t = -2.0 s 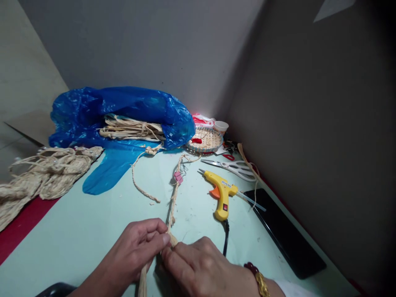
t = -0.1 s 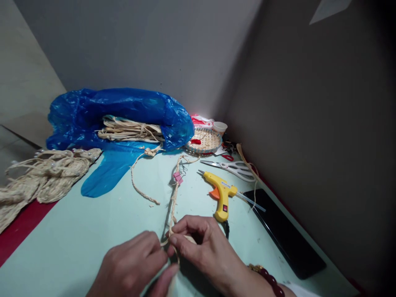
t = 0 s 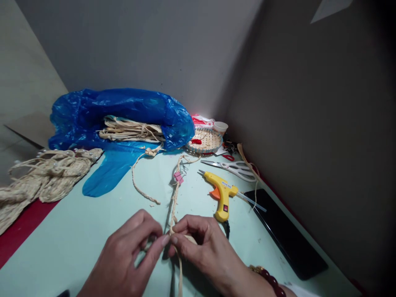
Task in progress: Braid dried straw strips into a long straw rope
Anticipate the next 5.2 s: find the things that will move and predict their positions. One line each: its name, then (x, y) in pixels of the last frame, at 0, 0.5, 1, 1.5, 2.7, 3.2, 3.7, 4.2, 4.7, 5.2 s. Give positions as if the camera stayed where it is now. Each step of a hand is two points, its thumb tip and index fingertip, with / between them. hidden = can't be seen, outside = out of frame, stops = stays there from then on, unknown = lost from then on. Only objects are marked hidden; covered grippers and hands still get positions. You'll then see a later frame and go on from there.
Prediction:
braided straw rope with loose strips: (173, 214) (172, 215) (172, 218) (172, 210) (170, 201) (171, 203) (162, 195) (163, 177) (177, 174) (180, 185)
left hand: (169, 239)/(166, 253) (173, 238)/(167, 251) (172, 244)/(162, 258) (170, 233)/(163, 248) (169, 217)/(157, 230) (166, 217)/(155, 231) (152, 199)/(146, 208) (158, 184)/(158, 185) (167, 184)/(166, 190) (168, 194)/(168, 203)
right hand: (168, 240)/(169, 247) (175, 243)/(169, 258) (170, 267)/(176, 290) outside/(163, 260) (179, 169)/(178, 173) (181, 170)/(184, 173) (178, 172)/(180, 175) (178, 168)/(193, 163) (180, 172)/(185, 172) (188, 177)/(181, 172)

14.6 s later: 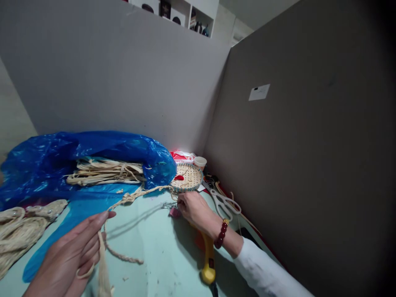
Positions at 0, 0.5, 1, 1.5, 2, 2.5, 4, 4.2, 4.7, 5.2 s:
braided straw rope with loose strips: hidden (148, 215) (156, 214) (158, 212) (160, 211) (160, 213) hidden (157, 225) (159, 235) (160, 237)
pink binder clip: (174, 212) (163, 224) (161, 219) (161, 217) (162, 216) (162, 218) (163, 227) stops
right hand: (181, 205)/(182, 212) (169, 231)/(169, 231) (165, 220)/(168, 222) (168, 215)/(164, 217) (171, 214)/(164, 214) (166, 220)/(162, 219) (172, 225)/(169, 221) (170, 236)/(169, 245) (167, 257)/(167, 272) (171, 262)/(167, 268)

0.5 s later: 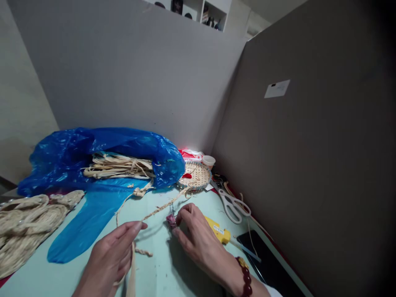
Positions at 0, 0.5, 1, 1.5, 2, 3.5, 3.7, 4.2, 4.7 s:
braided straw rope with loose strips: (158, 210) (166, 210) (167, 208) (170, 208) (169, 209) hidden (167, 220) (168, 230) (169, 232)
pink binder clip: (171, 220) (170, 215) (170, 213) (171, 212) (171, 214) (172, 223) stops
left hand: (144, 223)/(145, 227) (165, 209)/(164, 215) (165, 211)/(169, 216) (164, 210)/(166, 211) (166, 210)/(168, 214) unknown
right hand: (178, 227)/(178, 227) (174, 216)/(177, 218) (178, 211)/(173, 213) (180, 211)/(173, 210) (175, 216)/(171, 215) (181, 222)/(178, 217) (179, 233)/(178, 241) (176, 253)/(175, 266) (179, 258)/(176, 263)

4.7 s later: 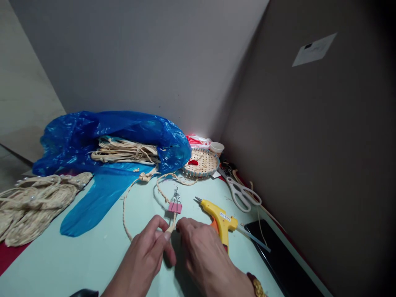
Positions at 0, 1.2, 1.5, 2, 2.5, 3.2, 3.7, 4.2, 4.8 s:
left hand: (176, 227)/(169, 237) (172, 264)/(184, 265) (179, 224)/(178, 235) (179, 223)/(169, 234) (178, 232)/(172, 240) (176, 234)/(164, 250) (173, 248)/(171, 266) (172, 265)/(172, 283) (180, 235)/(167, 241)
right hand: (183, 241)/(179, 245) (177, 229)/(176, 238) (176, 228)/(176, 240) (181, 235)/(180, 245) (180, 256)/(171, 259) (177, 231)/(174, 245) (182, 236)/(184, 255) (175, 236)/(170, 250) (181, 239)/(176, 257)

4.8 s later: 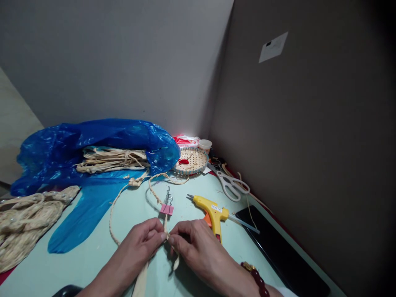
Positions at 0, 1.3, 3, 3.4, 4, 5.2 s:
right hand: (174, 236)/(171, 254) (168, 238)/(165, 238) unknown

